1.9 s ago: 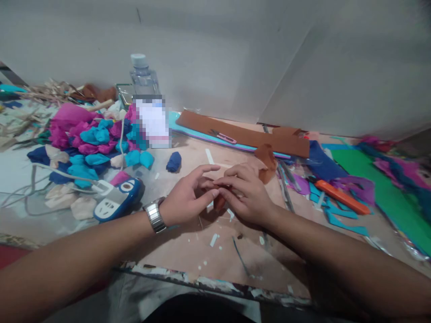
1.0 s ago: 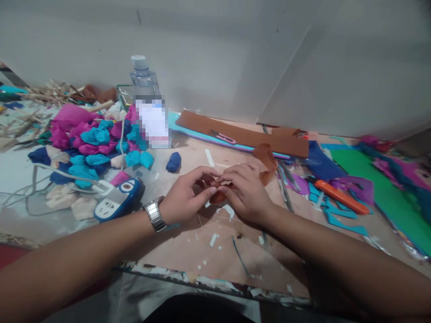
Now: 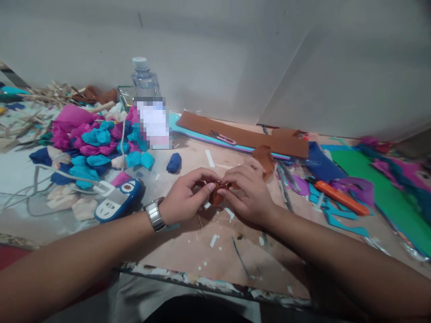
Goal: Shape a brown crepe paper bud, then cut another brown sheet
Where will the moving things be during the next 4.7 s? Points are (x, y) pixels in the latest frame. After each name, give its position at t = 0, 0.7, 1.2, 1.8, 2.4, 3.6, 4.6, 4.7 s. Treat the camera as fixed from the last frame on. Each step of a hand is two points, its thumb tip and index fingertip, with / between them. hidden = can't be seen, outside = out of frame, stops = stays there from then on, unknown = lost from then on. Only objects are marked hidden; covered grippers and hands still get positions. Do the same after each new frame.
brown crepe paper strip: (218, 195) (219, 195) (219, 191) (228, 189) (227, 189) (228, 190) (220, 188) (219, 188)
left hand: (217, 184)/(219, 181) (219, 188)/(219, 182) (220, 188)/(220, 185) (220, 185)/(218, 181) (222, 191)/(221, 177) (217, 191)/(222, 171) (216, 189)/(219, 172) (217, 189)/(219, 174)

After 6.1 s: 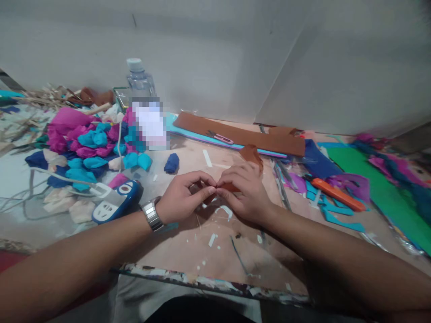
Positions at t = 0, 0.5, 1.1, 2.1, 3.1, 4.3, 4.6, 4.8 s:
brown crepe paper strip: (228, 188) (225, 191) (225, 191) (224, 190) (217, 190) (227, 190) (215, 193) (215, 193)
left hand: (217, 188)/(215, 189) (215, 187)/(218, 188) (211, 183)/(215, 176) (214, 187)/(219, 170) (213, 189)/(214, 171) (217, 188)/(216, 183) (215, 184)/(213, 178) (215, 184)/(214, 178)
right hand: (216, 188)/(219, 186) (214, 189)/(221, 187) (213, 189)/(217, 186) (215, 187)/(211, 182) (216, 187)/(210, 184) (216, 186)/(220, 186) stops

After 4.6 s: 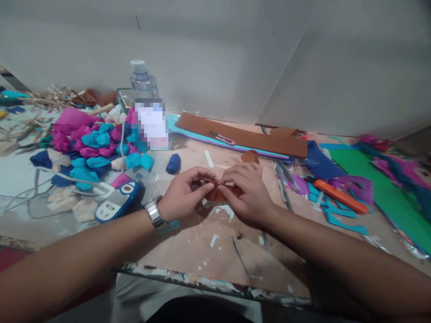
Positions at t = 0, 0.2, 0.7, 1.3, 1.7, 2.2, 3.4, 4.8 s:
brown crepe paper strip: (217, 194) (217, 194) (220, 195) (218, 193) (215, 186) (216, 187) (218, 193) (232, 193)
left hand: (217, 185)/(215, 178) (217, 185)/(215, 179) (217, 189)/(220, 175) (215, 190)/(221, 170) (218, 193)/(220, 171) (214, 195)/(221, 181) (216, 184)/(218, 184) (218, 189)/(220, 184)
right hand: (219, 185)/(220, 186) (219, 186)/(222, 187) (219, 186)/(220, 183) (217, 189)/(211, 183) (220, 185)/(217, 181) (222, 185)/(220, 181) (219, 188)/(221, 188) (217, 189)/(224, 192)

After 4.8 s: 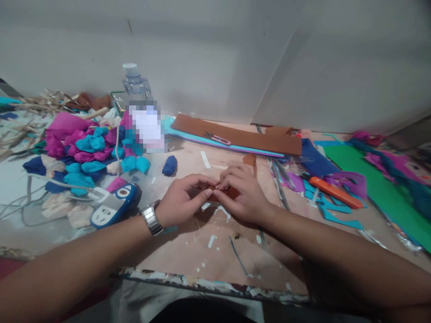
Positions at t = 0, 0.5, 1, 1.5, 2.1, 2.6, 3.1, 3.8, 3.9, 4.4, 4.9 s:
brown crepe paper strip: (228, 193) (223, 191) (225, 191) (211, 191) (212, 192) (212, 190) (215, 191) (221, 191) stops
left hand: (214, 190)/(216, 184) (210, 184)/(214, 183) (215, 192)/(217, 185) (216, 193)/(218, 172) (209, 202)/(218, 176) (213, 191)/(209, 166) (211, 189)/(210, 169) (211, 186)/(210, 174) (211, 186)/(211, 175) (211, 186)/(213, 174) (211, 187)/(214, 176)
right hand: (213, 190)/(220, 192) (215, 189)/(217, 187) (215, 188)/(218, 188) (215, 190)/(204, 185) (221, 186)/(212, 185) (218, 188)/(209, 186) (214, 191)/(207, 183) (215, 188)/(217, 188) stops

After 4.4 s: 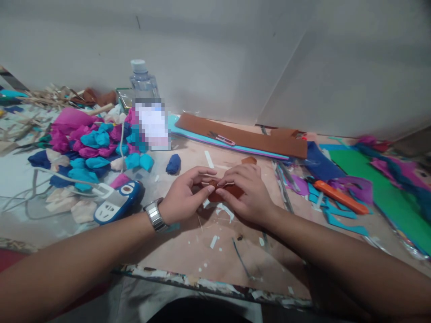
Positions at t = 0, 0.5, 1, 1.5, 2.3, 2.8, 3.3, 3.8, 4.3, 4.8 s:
brown crepe paper strip: (226, 191) (225, 191) (224, 191) (224, 192) (221, 201) (219, 206) (217, 200) stops
left hand: (216, 186)/(217, 174) (215, 186)/(219, 176) (216, 187)/(219, 175) (217, 192)/(224, 177) (218, 192)/(226, 176) (218, 192)/(225, 174) (216, 206)/(224, 177) (210, 207)/(226, 182) (217, 189)/(219, 178) (216, 184)/(217, 183)
right hand: (218, 189)/(220, 186) (218, 186)/(220, 187) (218, 187)/(218, 186) (217, 188)/(219, 188) (217, 191)/(215, 186) (217, 192)/(209, 188) (222, 191)/(218, 189) (220, 192)/(216, 189) (219, 190)/(214, 188) (219, 189)/(218, 189)

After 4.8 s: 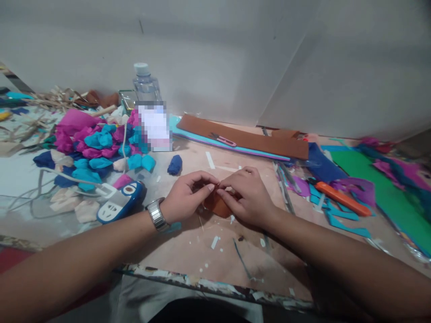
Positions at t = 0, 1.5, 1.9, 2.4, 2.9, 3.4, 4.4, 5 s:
brown crepe paper strip: (218, 203) (220, 203) (221, 203) (217, 201) (219, 195) (217, 193) (220, 194) (216, 202)
left hand: (217, 185)/(218, 184) (216, 186)/(218, 178) (216, 187)/(220, 176) (221, 196)/(223, 176) (219, 197)/(220, 180) (218, 204)/(219, 187) (218, 186)/(214, 175) (215, 182)/(218, 179)
right hand: (220, 190)/(219, 190) (219, 189)/(222, 190) (220, 190)/(220, 186) (221, 192)/(213, 185) (226, 185)/(221, 180) (225, 185)/(222, 181) (221, 190)/(215, 184) (217, 197)/(223, 192)

